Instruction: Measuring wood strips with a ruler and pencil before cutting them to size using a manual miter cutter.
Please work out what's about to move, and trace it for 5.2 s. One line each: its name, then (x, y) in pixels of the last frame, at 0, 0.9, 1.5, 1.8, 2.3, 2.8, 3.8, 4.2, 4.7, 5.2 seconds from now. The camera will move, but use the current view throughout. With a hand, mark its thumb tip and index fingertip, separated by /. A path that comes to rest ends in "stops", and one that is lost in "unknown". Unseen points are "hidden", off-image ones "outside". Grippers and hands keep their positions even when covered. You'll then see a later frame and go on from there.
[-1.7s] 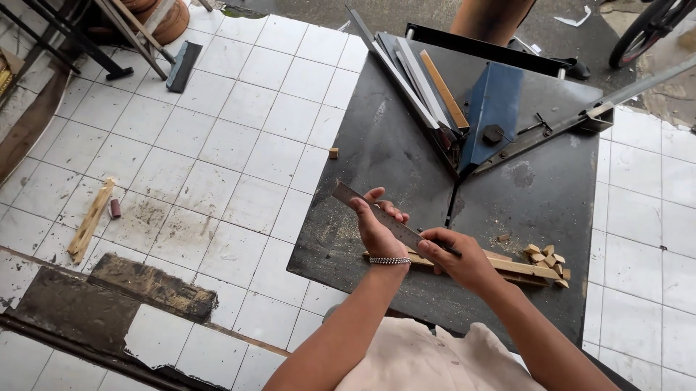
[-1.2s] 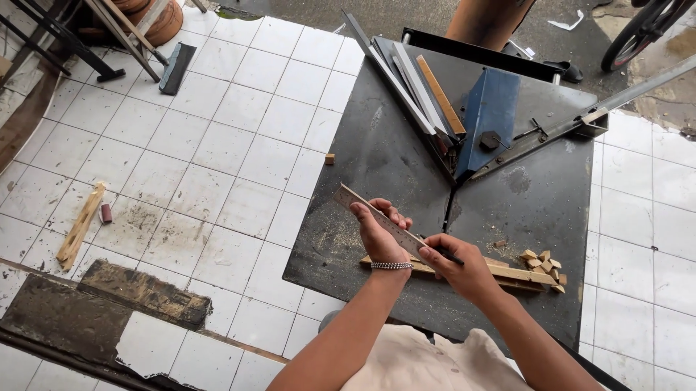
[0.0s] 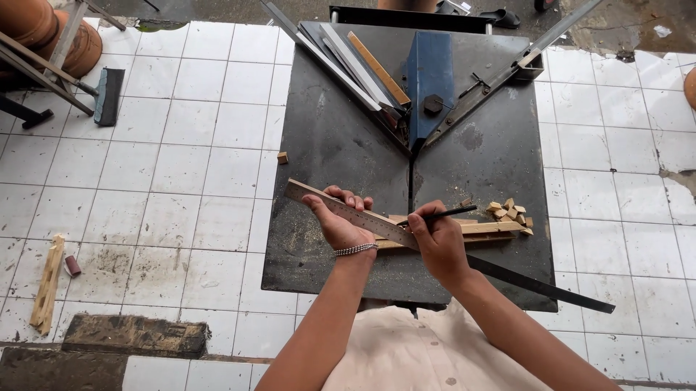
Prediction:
long steel ruler: (448, 253) (448, 253) (447, 253) (446, 253) (445, 252) (443, 252) (452, 255) (483, 272) (478, 271) (495, 261)
black pencil: (440, 214) (443, 213) (444, 213) (447, 212) (445, 214) (443, 215) (439, 251) (440, 272) (446, 270) (432, 259)
short reddish-brown wood strip: (348, 206) (347, 205) (348, 204) (349, 204) (349, 203) (348, 203) (308, 208) (267, 200) (361, 217) (408, 197)
left hand: (302, 196)/(338, 193) (304, 195)/(338, 193) (304, 196)/(338, 193) (305, 195)/(337, 195) (305, 195)/(336, 197) (304, 194)/(335, 196) (261, 203)/(292, 206) (220, 199)/(253, 196) (338, 195)/(354, 208) (387, 162)/(411, 181)
right hand: (413, 213)/(414, 219) (418, 211)/(419, 217) (420, 211)/(423, 217) (422, 210)/(425, 218) (421, 212)/(426, 217) (417, 213)/(424, 219) (425, 239)/(422, 242) (428, 254)/(425, 258) (445, 257)/(445, 258) (430, 230)/(431, 227)

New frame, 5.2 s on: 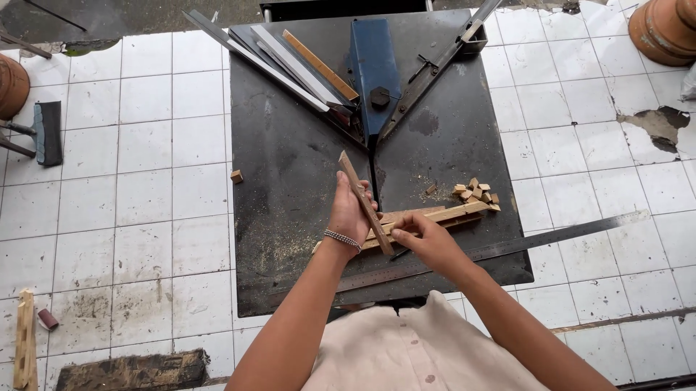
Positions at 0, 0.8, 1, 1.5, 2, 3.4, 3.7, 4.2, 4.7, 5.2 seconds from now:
short reddish-brown wood strip: (365, 203) (404, 127) (402, 122) (402, 117) (402, 119) (402, 122) (402, 122) (402, 120) (401, 113) (402, 124)
left hand: (337, 172)/(366, 185) (330, 174)/(318, 156) (332, 176)/(318, 155) (332, 175)/(318, 153) (333, 175)/(318, 152) (333, 174)/(320, 153) (334, 173)/(320, 153) (334, 170)/(322, 150) (332, 165)/(320, 145) (361, 150)/(363, 151)
right hand: (393, 233)/(395, 228) (399, 132)/(411, 132) (398, 124)/(417, 112) (399, 117)/(420, 102) (398, 120)/(419, 106) (399, 123)/(419, 109) (399, 123)/(420, 109) (399, 120)/(419, 107) (397, 115)/(417, 103) (398, 127)/(409, 125)

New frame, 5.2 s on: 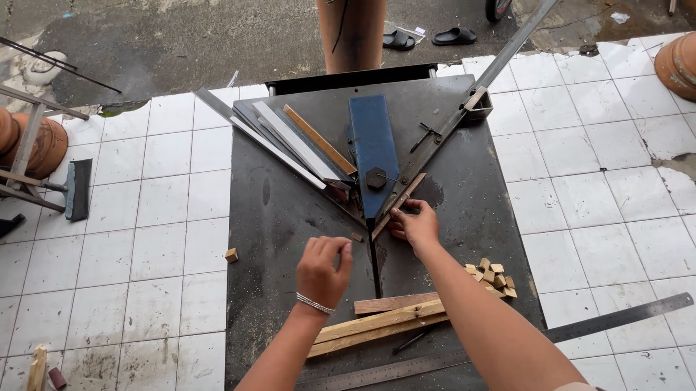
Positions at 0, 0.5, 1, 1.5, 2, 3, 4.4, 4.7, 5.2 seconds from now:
sliding metal stop block: (476, 105) (476, 105) (485, 98) (467, 106) (476, 98) (466, 120) (429, 165) stops
left hand: (348, 245)/(350, 246) (420, 205)/(411, 200) (422, 212)/(411, 209) (418, 211)/(410, 206) (417, 213)/(409, 207) (413, 208)/(410, 202) (415, 211)/(410, 208) (413, 213)/(409, 210) (415, 211)/(412, 204)
right hand: (394, 209)/(407, 204) (397, 211)/(408, 203) (483, 110)/(481, 109) (457, 108)/(459, 102) (453, 106)/(461, 93) (458, 88)/(455, 81) (418, 158)/(425, 153) (425, 155)/(424, 150) (425, 147)/(434, 143)

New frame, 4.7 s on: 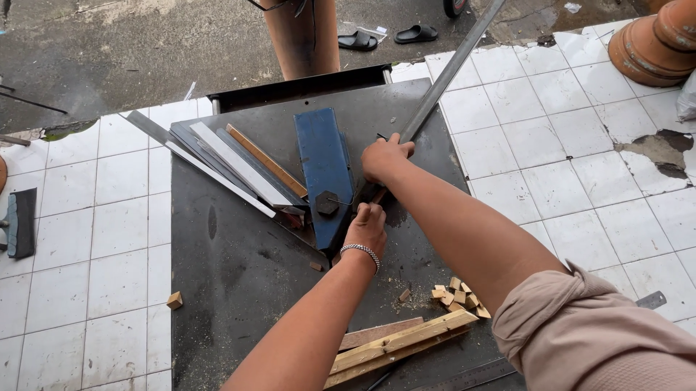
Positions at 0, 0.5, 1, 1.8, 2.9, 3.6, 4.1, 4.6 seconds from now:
short reddish-brown wood strip: (361, 225) (361, 223) (362, 222) (395, 273) outside stops
short reddish-brown wood strip: (380, 332) (380, 332) (380, 332) (380, 332) (371, 309) (369, 287) (380, 280) (294, 248)
left hand: (374, 237)/(370, 233) (377, 234)/(373, 226) (375, 232)/(372, 226) (403, 276)/(411, 269) (273, 377)/(274, 369) (308, 331)/(305, 328) (368, 340)/(358, 308) (298, 264)/(279, 268)
right hand: (380, 174)/(380, 167) (383, 161)/(393, 156) (386, 160)/(395, 157) (422, 234)/(420, 225) (327, 361)/(323, 351) (399, 333)/(410, 322) (413, 328)/(423, 317) (360, 292)/(359, 278)

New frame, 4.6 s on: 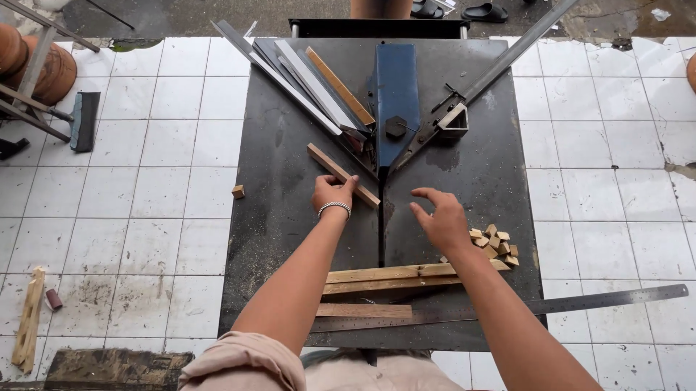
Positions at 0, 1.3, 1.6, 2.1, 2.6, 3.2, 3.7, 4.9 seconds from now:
short reddish-brown wood strip: (344, 175) (353, 163) (353, 163) (353, 161) (353, 163) (353, 161) (353, 158) (353, 181)
left hand: (355, 178)/(336, 181) (357, 168)/(340, 144) (353, 168)/(336, 142) (356, 167)/(339, 144) (365, 174)/(340, 145) (362, 172)/(339, 143) (361, 169)/(338, 140) (344, 192)/(343, 174)
right hand: (413, 207)/(413, 195) (418, 194)/(438, 166) (419, 194)/(438, 166) (419, 194)/(437, 166) (418, 195)/(437, 168) (418, 194)/(437, 167) (418, 191)/(435, 163) (388, 215)/(394, 209)

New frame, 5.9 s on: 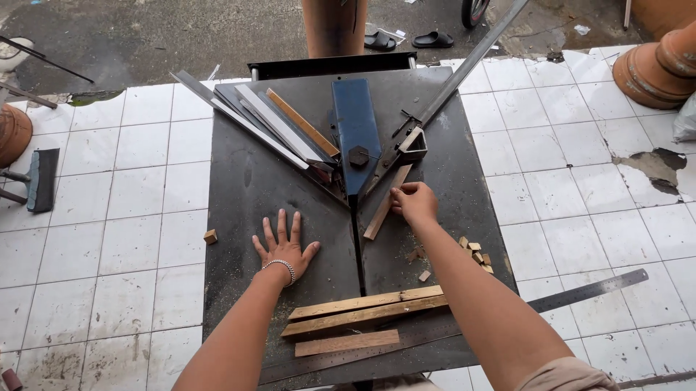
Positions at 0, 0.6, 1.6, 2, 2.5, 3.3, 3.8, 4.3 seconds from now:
short reddish-brown wood strip: (388, 201) (376, 188) (377, 185) (376, 183) (376, 172) (377, 191) (376, 175) (376, 185)
left hand: (317, 241)/(297, 216) (316, 240)/(297, 214) (315, 237)/(299, 209) (315, 236)/(299, 208) (314, 225)/(298, 198) (314, 244)/(298, 216) (314, 228)/(297, 201) (315, 238)/(296, 209)
right hand: (393, 189)/(404, 189) (390, 173)/(398, 173) (379, 182)/(395, 175) (378, 180)/(392, 175) (376, 170)/(389, 166) (378, 188)/(389, 184) (376, 172)/(388, 170) (377, 183)/(387, 176)

